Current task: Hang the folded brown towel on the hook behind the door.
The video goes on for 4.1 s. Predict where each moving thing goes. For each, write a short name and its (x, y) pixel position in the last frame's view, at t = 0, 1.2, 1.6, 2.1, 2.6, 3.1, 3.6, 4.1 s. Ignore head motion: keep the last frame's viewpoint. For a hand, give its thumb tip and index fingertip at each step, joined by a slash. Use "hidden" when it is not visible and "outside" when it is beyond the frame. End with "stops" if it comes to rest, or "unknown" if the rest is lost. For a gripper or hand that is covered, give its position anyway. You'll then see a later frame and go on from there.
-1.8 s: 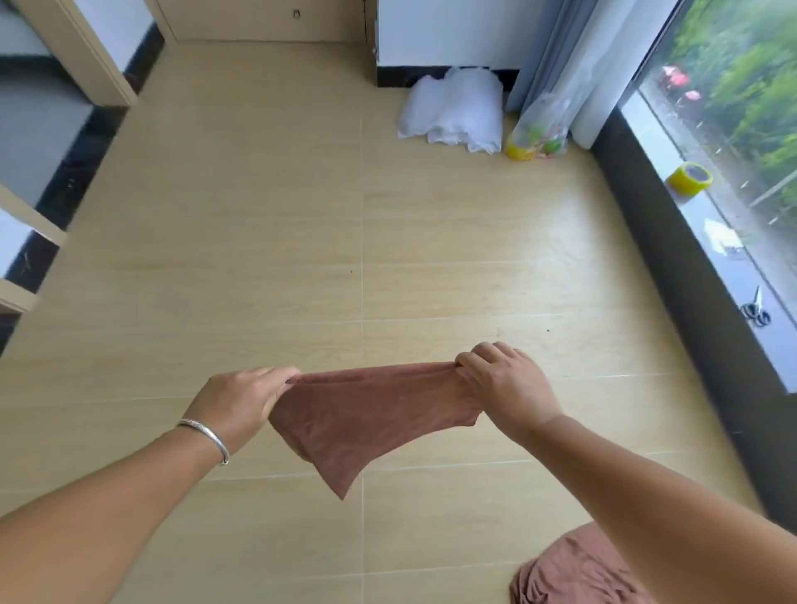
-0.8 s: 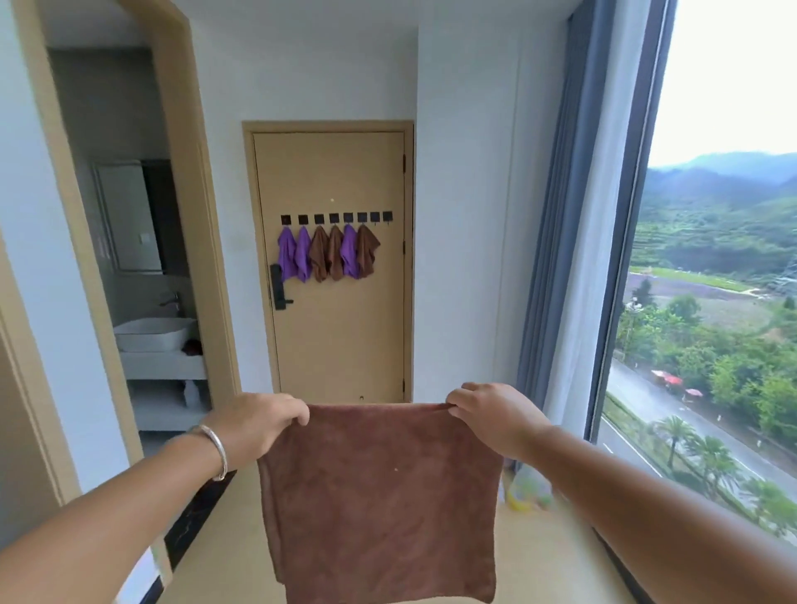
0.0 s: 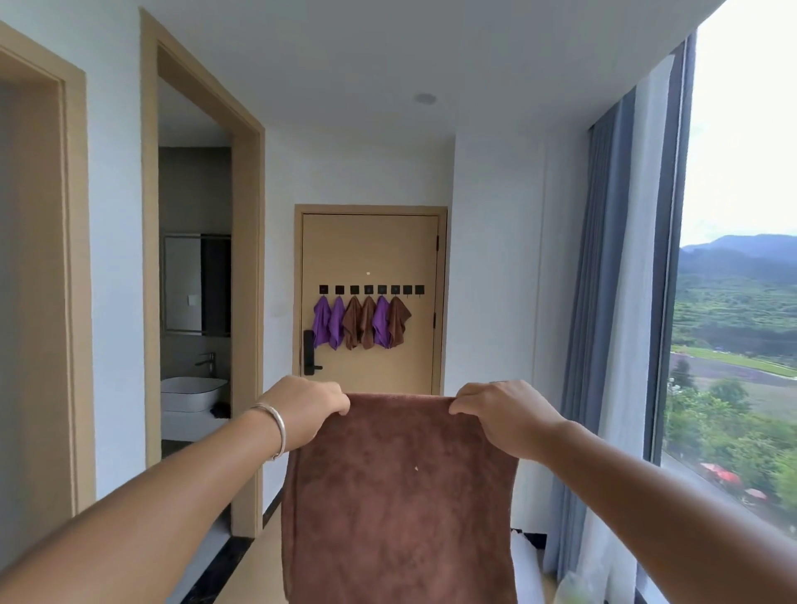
brown towel: (401, 501) (398, 386) (397, 362) (395, 348) (400, 335) (403, 326) (403, 318) (405, 312)
left hand: (311, 404)/(342, 409) (376, 343)/(383, 347) (374, 331)/(380, 335) (381, 325)/(383, 327) (392, 311)/(392, 310) (395, 306)/(402, 304) (398, 298)/(404, 298) (398, 296)/(403, 295)
right hand: (480, 402)/(442, 403) (436, 345)/(417, 348) (415, 332)/(410, 337) (407, 322)/(410, 324) (411, 311)/(412, 314) (414, 307)/(410, 307) (414, 300)/(409, 298) (415, 297)/(411, 295)

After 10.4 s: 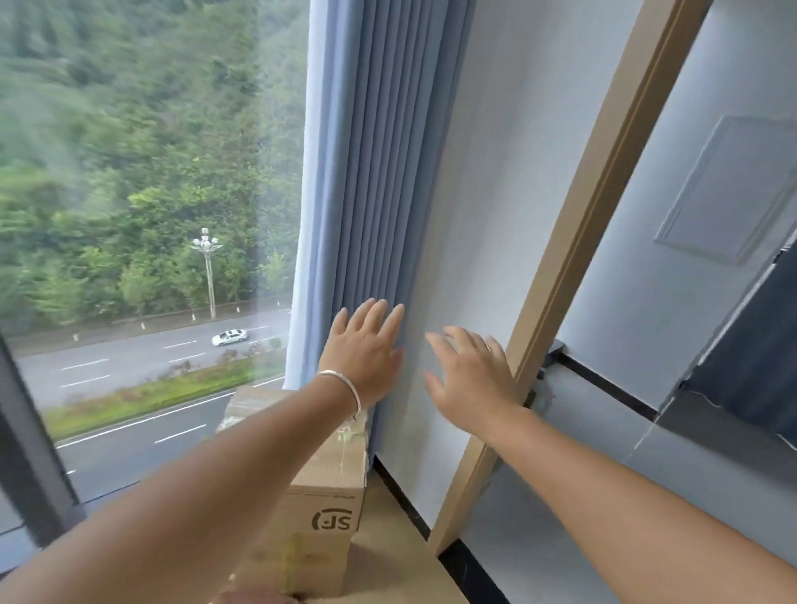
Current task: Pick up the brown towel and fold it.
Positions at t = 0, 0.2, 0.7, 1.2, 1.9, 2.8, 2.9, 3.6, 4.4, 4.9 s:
brown towel with white tag: (255, 598) (255, 598) (255, 598) (255, 598) outside outside outside outside outside outside
left hand: (403, 343)/(398, 299) (309, 360)/(300, 322) (197, 488)/(170, 461) outside outside outside outside outside unknown
right hand: (423, 368)/(429, 332) (352, 366)/(353, 332) (244, 465)/(229, 439) (253, 601)/(241, 582) outside outside outside outside outside outside

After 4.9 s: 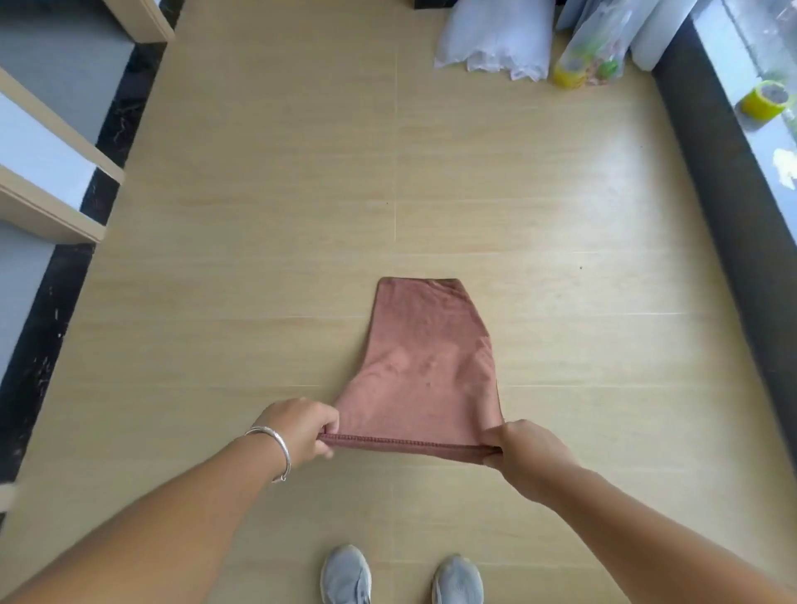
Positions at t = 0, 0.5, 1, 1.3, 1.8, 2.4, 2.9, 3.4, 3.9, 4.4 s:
brown towel with white tag: (423, 371) (416, 434) (423, 413) (422, 410) (420, 407) (421, 399) (415, 391) (407, 364) stops
left hand: (334, 449)/(331, 434) (368, 446)/(357, 452) (381, 353)/(376, 356) (373, 353)/(371, 346) (408, 381)/(409, 354) (406, 371)/(404, 344) (396, 385)/(390, 356) (385, 401)/(384, 373) (374, 417)/(377, 411) (364, 414)/(371, 409)
right hand: (483, 453)/(492, 456) (465, 454)/(473, 453) (453, 357)/(459, 358) (453, 363)/(449, 343) (444, 362)/(442, 353) (453, 339)/(457, 335) (428, 372)/(435, 344) (434, 397)/(432, 370) (429, 418)/(426, 410) (436, 415)/(427, 409)

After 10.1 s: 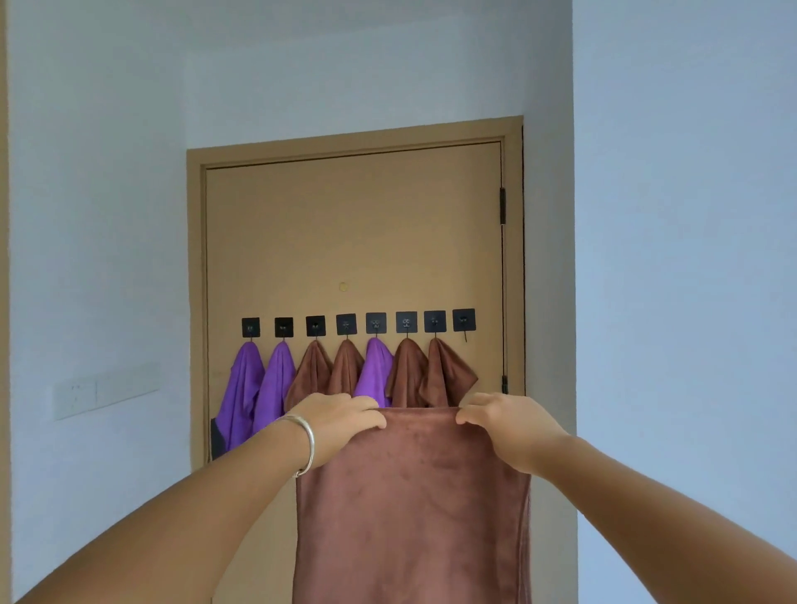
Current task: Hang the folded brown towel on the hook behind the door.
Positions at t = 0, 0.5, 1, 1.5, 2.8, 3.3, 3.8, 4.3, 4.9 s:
brown towel with white tag: (413, 508) (438, 443) (458, 408) (462, 392) (480, 397) (482, 387) stops
left hand: (336, 424)/(384, 417) (386, 377)/(421, 371) (430, 350)/(455, 337) (445, 345)/(457, 332) (465, 388)/(458, 365) (430, 376)/(423, 359) (434, 390)/(430, 370) (372, 402)/(369, 381) (312, 417)/(314, 396)
right hand: (491, 426)/(450, 414) (470, 370)/(472, 374) (492, 339)/(479, 335) (484, 334)/(480, 331) (475, 337)/(469, 334) (440, 374)/(444, 361) (439, 387)/(445, 367) (396, 390)/(392, 371) (355, 392)/(371, 397)

